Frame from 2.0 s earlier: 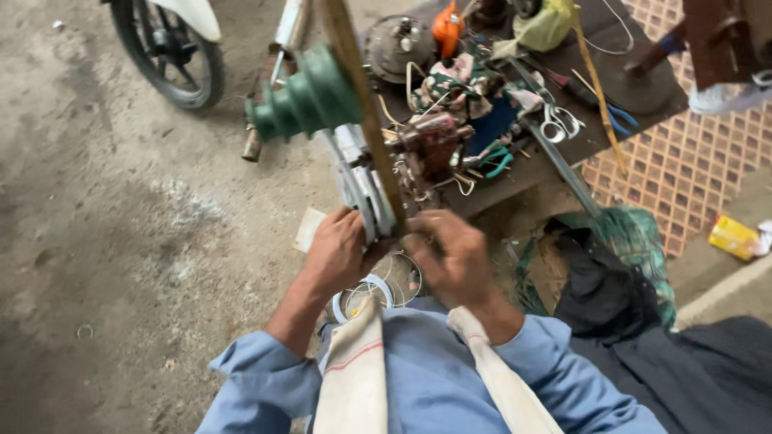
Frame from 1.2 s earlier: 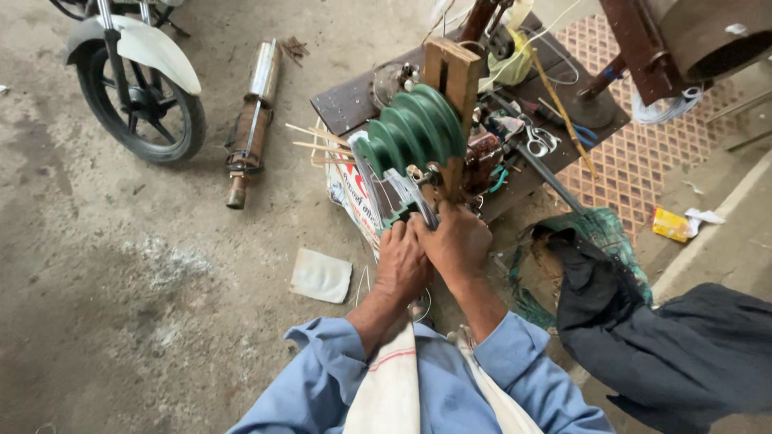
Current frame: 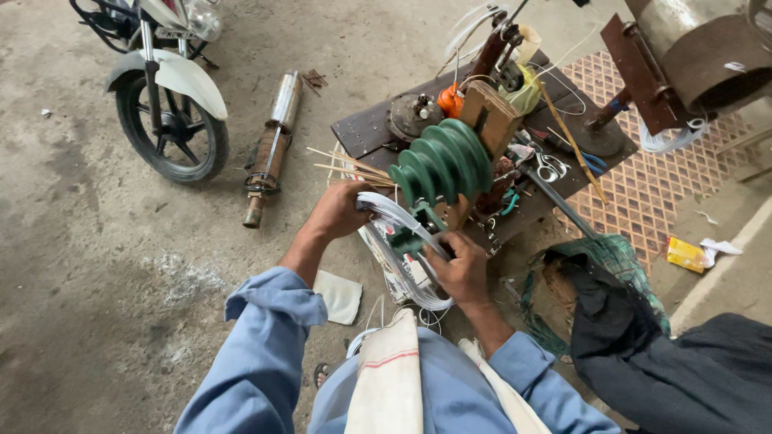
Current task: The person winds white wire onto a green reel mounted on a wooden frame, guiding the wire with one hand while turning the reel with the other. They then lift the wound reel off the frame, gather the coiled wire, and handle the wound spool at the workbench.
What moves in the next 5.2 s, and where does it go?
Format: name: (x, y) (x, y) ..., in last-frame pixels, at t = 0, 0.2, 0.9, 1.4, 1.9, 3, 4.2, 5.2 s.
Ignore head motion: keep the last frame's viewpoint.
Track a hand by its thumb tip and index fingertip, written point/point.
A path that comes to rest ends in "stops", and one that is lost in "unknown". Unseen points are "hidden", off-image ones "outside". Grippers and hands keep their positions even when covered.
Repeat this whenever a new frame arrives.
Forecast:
white wire coil: (402, 241) (402, 248) (359, 303) (331, 359) (356, 420) (214, 348) (621, 271) (527, 190)
green stepped reel on wooden arm: (446, 165) (430, 224) stops
left hand: (378, 215)/(379, 194) (367, 210)/(371, 183) (318, 321)/(310, 295) (281, 368)/(298, 311) outside/(331, 396) (98, 285)/(100, 237) (438, 262)/(517, 172) (446, 98)/(529, 58)
right hand: (424, 246)/(438, 240) (422, 256)/(429, 234) (407, 292)/(404, 281) (382, 360)/(376, 323) (387, 402)/(387, 376) (432, 404)/(438, 404) (527, 363)/(572, 363) (556, 268)/(573, 289)

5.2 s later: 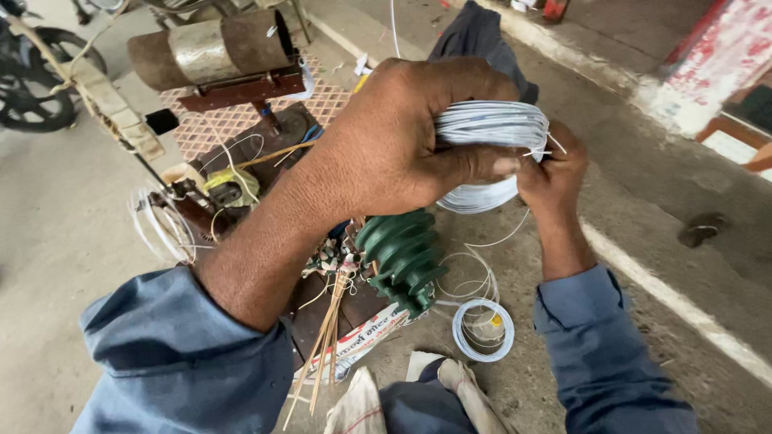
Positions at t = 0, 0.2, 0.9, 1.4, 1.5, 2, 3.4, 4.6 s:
white wire coil: (492, 145) (491, 129) (439, 104) (413, 163) (409, 176) (427, 169) (420, 190) (423, 197)
left hand: (518, 172)/(524, 99) (505, 176)/(508, 101) (460, 129)/(427, 69) (437, 170)/(419, 124) (424, 188)/(408, 148) (409, 180)/(425, 146) (413, 167)/(407, 151) (418, 205)/(403, 189)
right hand: (511, 141)/(518, 133) (499, 139)/(506, 121) (463, 127)/(463, 108) (445, 165)/(430, 155) (435, 179)/(421, 165) (446, 176)/(435, 152) (423, 191)/(429, 174) (445, 261)/(439, 252)

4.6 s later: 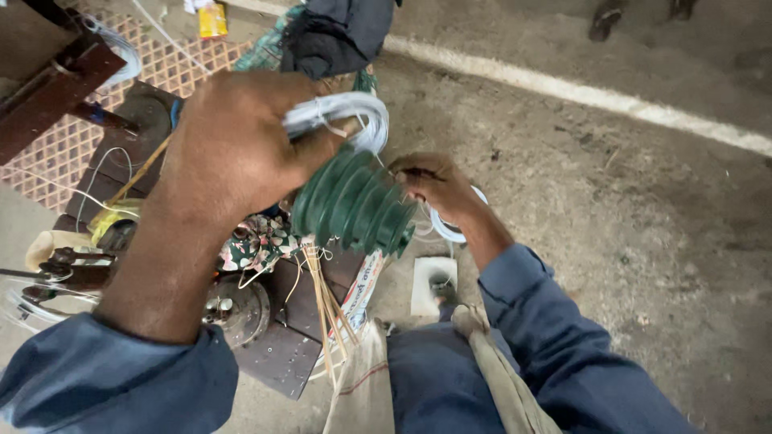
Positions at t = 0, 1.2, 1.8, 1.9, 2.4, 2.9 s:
white wire coil: (341, 118) (339, 140) (319, 119) (318, 121) (318, 127) (326, 123)
left hand: (342, 132)/(312, 121) (333, 123)/(301, 102) (331, 120)/(305, 104) (327, 120)/(303, 111) (327, 133)/(293, 117) (325, 130)/(290, 117)
right hand: (401, 176)/(390, 169) (345, 307)/(343, 305) (355, 187)/(393, 167) (367, 163)/(395, 149) (424, 162)/(416, 149) (401, 125)/(404, 111)

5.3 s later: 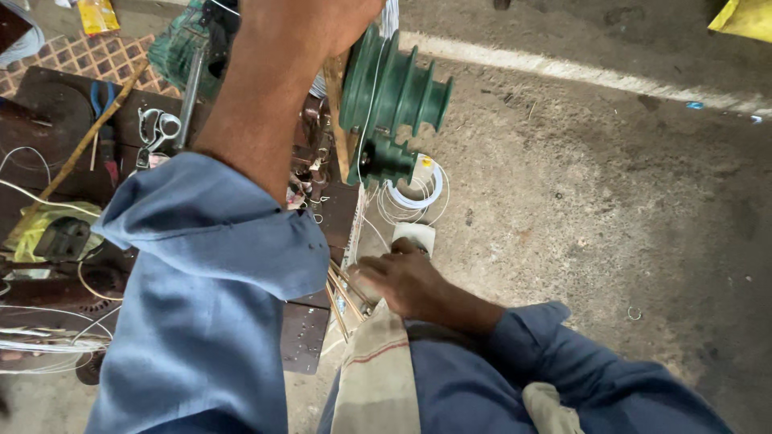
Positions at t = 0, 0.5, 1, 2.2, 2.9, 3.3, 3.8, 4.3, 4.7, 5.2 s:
right hand: (379, 292)/(350, 272) (341, 291)/(341, 284) (323, 289)/(327, 286) (408, 177)/(401, 158) (326, 236)/(329, 211) (348, 76)/(356, 56) outside outside (441, 133)/(429, 86) (447, 91)/(460, 42)

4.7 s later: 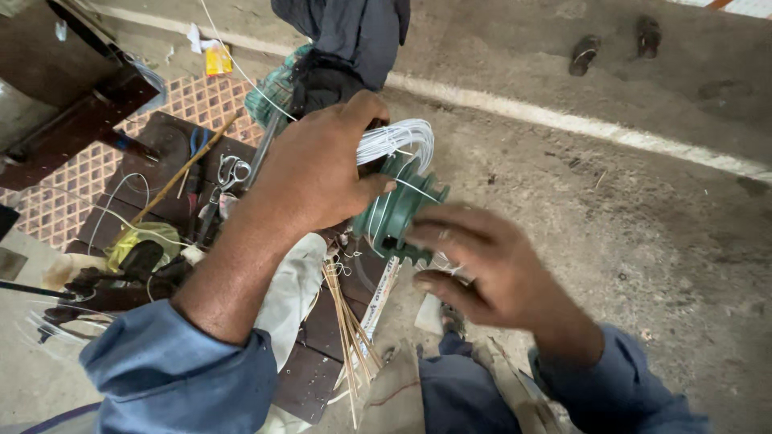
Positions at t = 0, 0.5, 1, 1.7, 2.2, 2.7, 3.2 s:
left hand: (390, 183)/(376, 118) (391, 182)/(382, 118) (388, 184)/(373, 121) (391, 179)/(376, 116) (409, 155)/(388, 116) (400, 149)/(376, 118) (398, 155)/(367, 128)
right hand: (425, 286)/(416, 247) (449, 233)/(466, 191) (483, 228)/(480, 230) (417, 152)/(426, 159) (439, 203)/(424, 198) (377, 301)/(383, 303) (416, 149)/(442, 154)

